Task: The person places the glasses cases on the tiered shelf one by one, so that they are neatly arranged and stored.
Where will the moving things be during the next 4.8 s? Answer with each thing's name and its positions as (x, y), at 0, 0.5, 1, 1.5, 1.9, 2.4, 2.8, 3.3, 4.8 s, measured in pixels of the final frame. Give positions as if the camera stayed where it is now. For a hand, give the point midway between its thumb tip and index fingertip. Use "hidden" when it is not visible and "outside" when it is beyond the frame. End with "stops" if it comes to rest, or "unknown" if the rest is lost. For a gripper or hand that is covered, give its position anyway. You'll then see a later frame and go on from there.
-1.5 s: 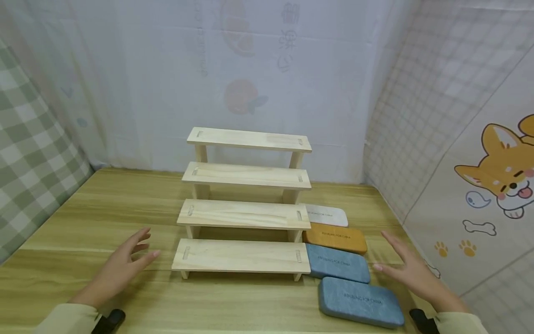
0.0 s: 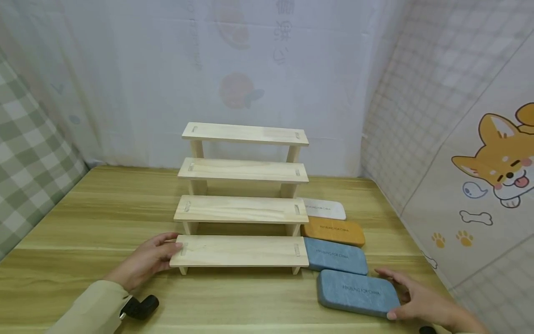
blue glasses case: (359, 293) (359, 293) (359, 293) (359, 293) (362, 292) (363, 261) (351, 234) (342, 202) (277, 128)
right hand: (389, 289) (388, 295) (388, 297) (391, 299) (394, 294) (394, 265) (384, 236) (372, 204) (305, 129)

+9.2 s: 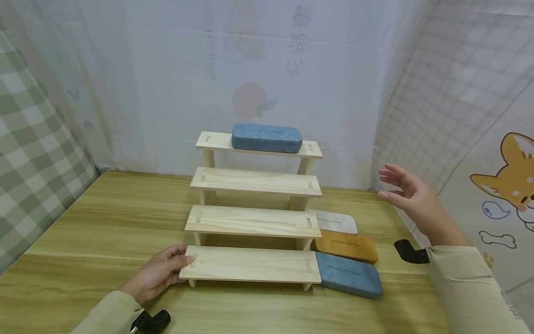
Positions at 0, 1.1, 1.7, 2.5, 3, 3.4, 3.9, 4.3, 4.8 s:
right hand: (388, 179) (393, 249) (386, 266) (378, 275) (373, 279) (372, 282) (372, 281) (376, 281) (389, 280)

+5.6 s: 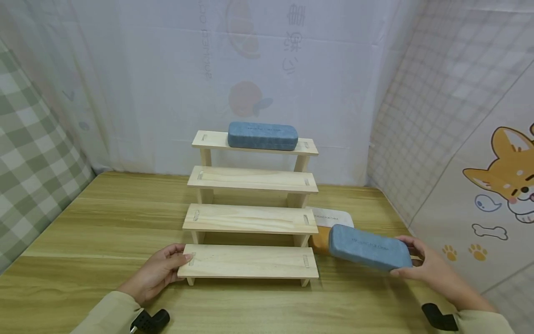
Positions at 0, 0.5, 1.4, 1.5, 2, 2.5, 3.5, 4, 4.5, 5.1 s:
blue glasses case: (370, 248) (371, 227) (344, 190) (338, 187) (311, 175) (285, 174) (263, 173) stops
right hand: (402, 255) (404, 234) (374, 194) (369, 191) (340, 179) (314, 175) (290, 170) stops

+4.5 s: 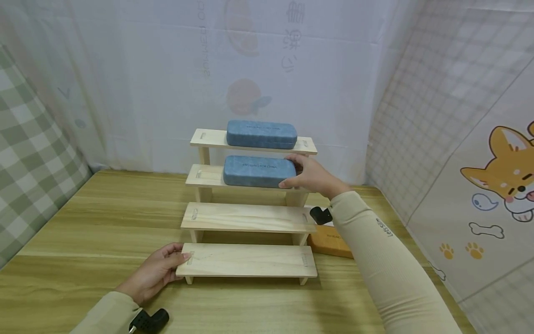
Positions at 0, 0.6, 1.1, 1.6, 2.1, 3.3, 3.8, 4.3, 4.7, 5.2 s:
orange glasses case: (331, 242) (331, 242) (331, 242) (331, 242) (331, 242) (331, 242) (344, 241) (344, 242) (345, 242) (349, 242)
right hand: (286, 169) (287, 169) (306, 175) (330, 192) (351, 211) (366, 239) (366, 242) stops

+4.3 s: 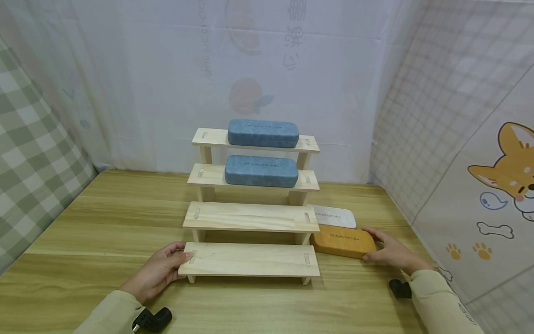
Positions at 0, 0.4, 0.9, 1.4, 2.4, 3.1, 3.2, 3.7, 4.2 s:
orange glasses case: (344, 241) (344, 241) (348, 241) (356, 239) (365, 227) (346, 220) (343, 219) (321, 218) (294, 215)
right hand: (370, 244) (370, 245) (374, 244) (384, 240) (396, 229) (378, 221) (375, 220) (352, 217) (326, 215)

